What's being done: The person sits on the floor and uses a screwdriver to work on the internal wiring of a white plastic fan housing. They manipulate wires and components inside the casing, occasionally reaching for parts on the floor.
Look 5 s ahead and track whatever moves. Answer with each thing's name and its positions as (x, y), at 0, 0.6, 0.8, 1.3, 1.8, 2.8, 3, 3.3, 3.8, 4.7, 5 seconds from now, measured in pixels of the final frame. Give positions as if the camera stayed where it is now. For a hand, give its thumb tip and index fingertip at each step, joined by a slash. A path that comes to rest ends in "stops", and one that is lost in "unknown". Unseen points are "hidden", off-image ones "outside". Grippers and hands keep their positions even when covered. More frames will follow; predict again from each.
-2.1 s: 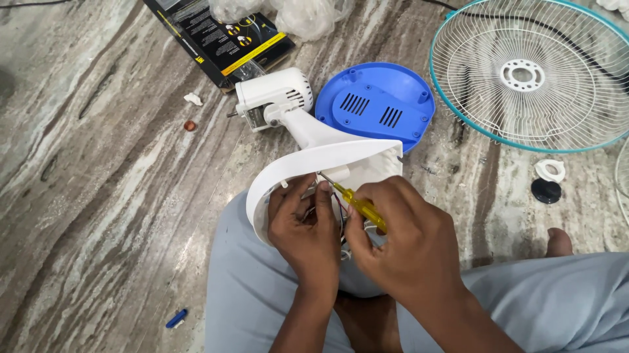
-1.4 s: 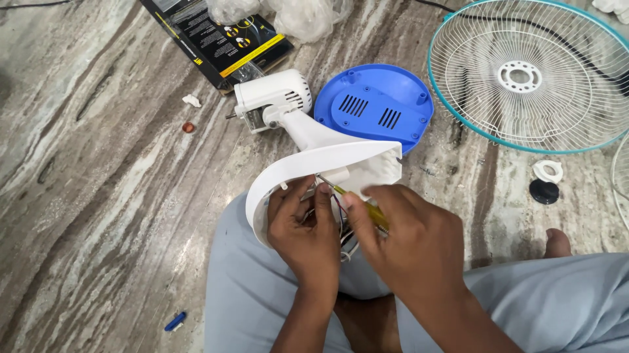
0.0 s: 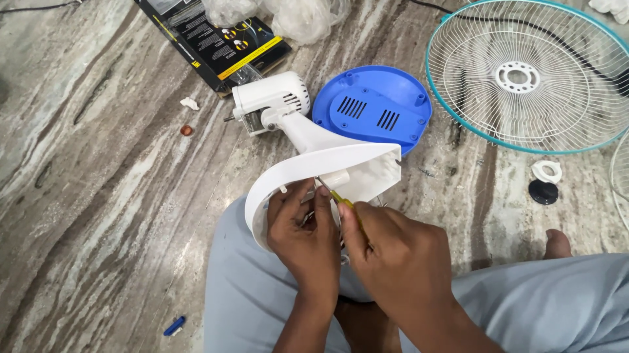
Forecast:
right hand: (344, 213)/(356, 215) (342, 224)/(353, 213) (343, 212)/(360, 218) (343, 224)/(353, 211) (340, 214)/(361, 217) (343, 208)/(359, 214) (342, 215)/(354, 200) (340, 218)/(355, 225) (339, 218)/(346, 208) (350, 211)/(339, 228) (348, 213)/(354, 213)

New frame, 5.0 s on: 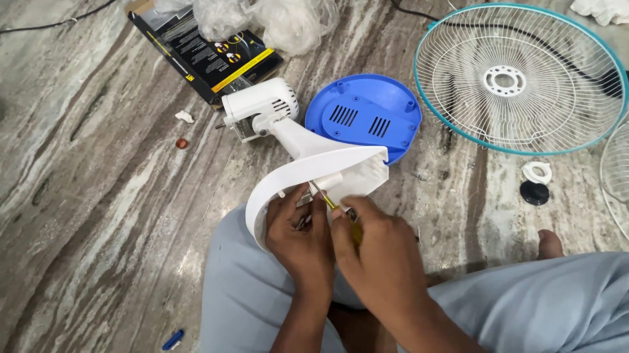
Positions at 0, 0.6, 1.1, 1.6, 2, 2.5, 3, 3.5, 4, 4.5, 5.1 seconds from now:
yellow-handled screwdriver: (334, 206) (330, 207) (334, 207) (351, 210) (330, 211) (335, 211) (330, 208) (330, 209) (344, 202) (376, 192) (391, 205)
left hand: (320, 197)/(307, 184) (321, 200)/(309, 182) (321, 198)/(309, 183) (320, 197)/(306, 185) (322, 201)/(305, 183) (329, 204)/(303, 182) (326, 206)/(292, 189) (326, 212)/(279, 197) (319, 213)/(282, 192) (312, 216)/(288, 190) (309, 217)/(280, 188)
right hand: (339, 217)/(344, 218) (335, 229)/(340, 208) (338, 212)/(353, 242) (340, 206)/(348, 199) (332, 228)/(339, 210) (331, 216)/(336, 224) (330, 224)/(337, 200) (326, 220)/(330, 213) (343, 211)/(343, 197) (378, 208)/(369, 188) (384, 226)/(387, 219)

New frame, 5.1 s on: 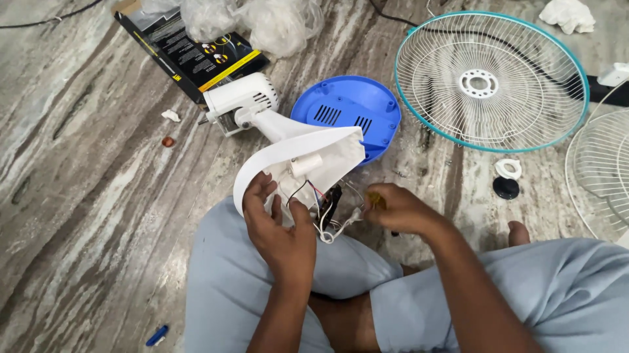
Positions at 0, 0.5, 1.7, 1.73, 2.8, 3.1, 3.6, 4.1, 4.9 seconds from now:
yellow-handled screwdriver: (372, 197) (365, 193) (375, 191) (374, 191) (364, 203) (360, 212) (365, 191) (355, 195) (329, 196)
black switch block with white push buttons: (330, 204) (329, 205) (336, 203) (336, 203) (326, 217) (321, 211) (323, 195) (310, 200) (295, 196)
left hand: (294, 204)/(265, 176) (292, 204)/(264, 178) (299, 208)/(293, 186) (301, 207)/(296, 185) (296, 204)/(291, 187) (289, 203)/(286, 185) (293, 201)/(288, 184) (265, 199)/(243, 188) (269, 215)/(224, 179)
right hand: (366, 217)/(369, 210) (349, 206)/(365, 206) (335, 205)/(350, 182) (335, 206)/(349, 183) (348, 204)/(346, 200) (350, 209)/(340, 198) (323, 203)/(337, 182) (310, 207)/(327, 186) (290, 207)/(304, 182)

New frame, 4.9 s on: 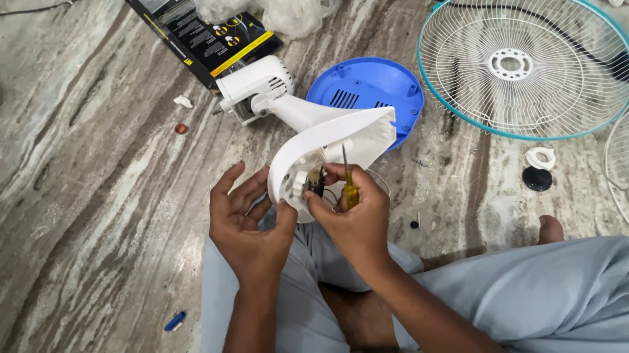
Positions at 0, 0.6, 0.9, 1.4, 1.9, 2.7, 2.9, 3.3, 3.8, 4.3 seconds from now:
yellow-handled screwdriver: (349, 184) (335, 191) (335, 187) (333, 186) (335, 186) (331, 184) (326, 187) (305, 200) (321, 188) (401, 149)
white plastic fan housing with motor: (316, 136) (322, 140) (320, 139) (314, 136) (315, 137) (313, 136) (313, 137) (312, 129) (310, 127) (305, 124)
black switch block with white push buttons: (313, 183) (305, 186) (303, 185) (295, 185) (296, 186) (291, 184) (288, 186) (283, 182) (286, 184) (280, 179)
left hand: (286, 202)/(240, 164) (289, 205)/(251, 166) (286, 202)/(245, 165) (273, 199)/(234, 167) (277, 199)/(221, 164) (274, 192)/(241, 171) (271, 188)/(251, 175) (262, 184)/(249, 174) (263, 178)/(245, 167) (251, 170)/(237, 163)
right hand: (308, 195)/(323, 170) (293, 198)/(315, 177) (298, 198)/(312, 179) (297, 197)/(310, 174) (297, 199)/(308, 176) (293, 199)/(308, 176) (291, 202)/(303, 171) (294, 207)/(290, 171) (289, 204)/(293, 176) (367, 145)/(365, 140)

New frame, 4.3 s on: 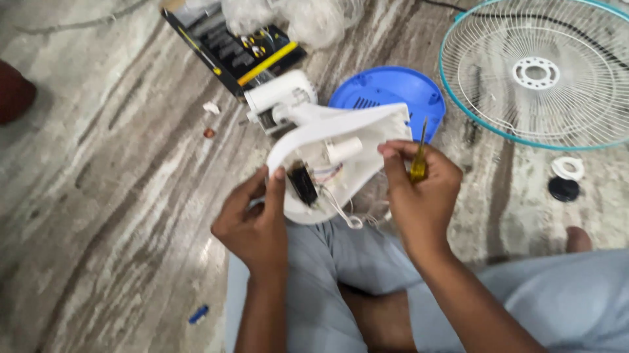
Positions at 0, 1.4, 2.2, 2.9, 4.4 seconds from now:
yellow-handled screwdriver: (420, 157) (292, 212) (287, 183) (288, 193) (347, 208)
white plastic fan housing with motor: (326, 132) (279, 180) (264, 178) (268, 179) (270, 193)
black switch block with white push buttons: (302, 183) (260, 231) (251, 223) (258, 225) (282, 244)
left hand: (276, 175)/(263, 168) (222, 223)/(218, 214) (199, 209)/(198, 200) (213, 219)/(209, 211) (237, 257)/(232, 245)
right hand: (385, 153)/(384, 148) (267, 246)/(282, 211) (249, 219)/(259, 192) (246, 238)/(264, 198) (306, 272)/(305, 220)

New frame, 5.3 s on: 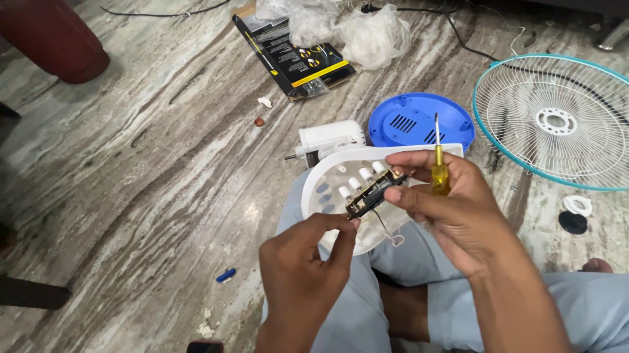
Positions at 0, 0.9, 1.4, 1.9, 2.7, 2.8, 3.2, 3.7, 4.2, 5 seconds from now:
yellow-handled screwdriver: (439, 163) (378, 185) (383, 185) (378, 187) (371, 189) (371, 189) (372, 185) (394, 177) (404, 174) (392, 181)
white plastic fan housing with motor: (357, 163) (360, 162) (363, 167) (362, 166) (365, 166) (365, 166) (363, 165) (355, 161) (375, 146) (380, 151)
black switch block with white push buttons: (374, 193) (344, 208) (346, 214) (347, 214) (341, 216) (341, 216) (339, 216) (326, 200) (355, 180) (351, 182)
left hand: (351, 224)/(344, 220) (311, 191)/(311, 170) (325, 195)/(319, 177) (323, 191)/(318, 175) (322, 192)/(318, 178) (322, 193)/(318, 178) (336, 205)/(317, 176) (315, 184)/(300, 164) (345, 158)/(332, 143) (345, 161)/(330, 146)
right hand: (391, 197)/(392, 161) (350, 208)/(348, 183) (347, 214)/(353, 196) (346, 208)/(350, 192) (337, 213)/(343, 198) (336, 214)/(343, 199) (334, 211)/(345, 197) (348, 198)/(359, 181) (369, 201)/(374, 181) (365, 205)/(371, 186)

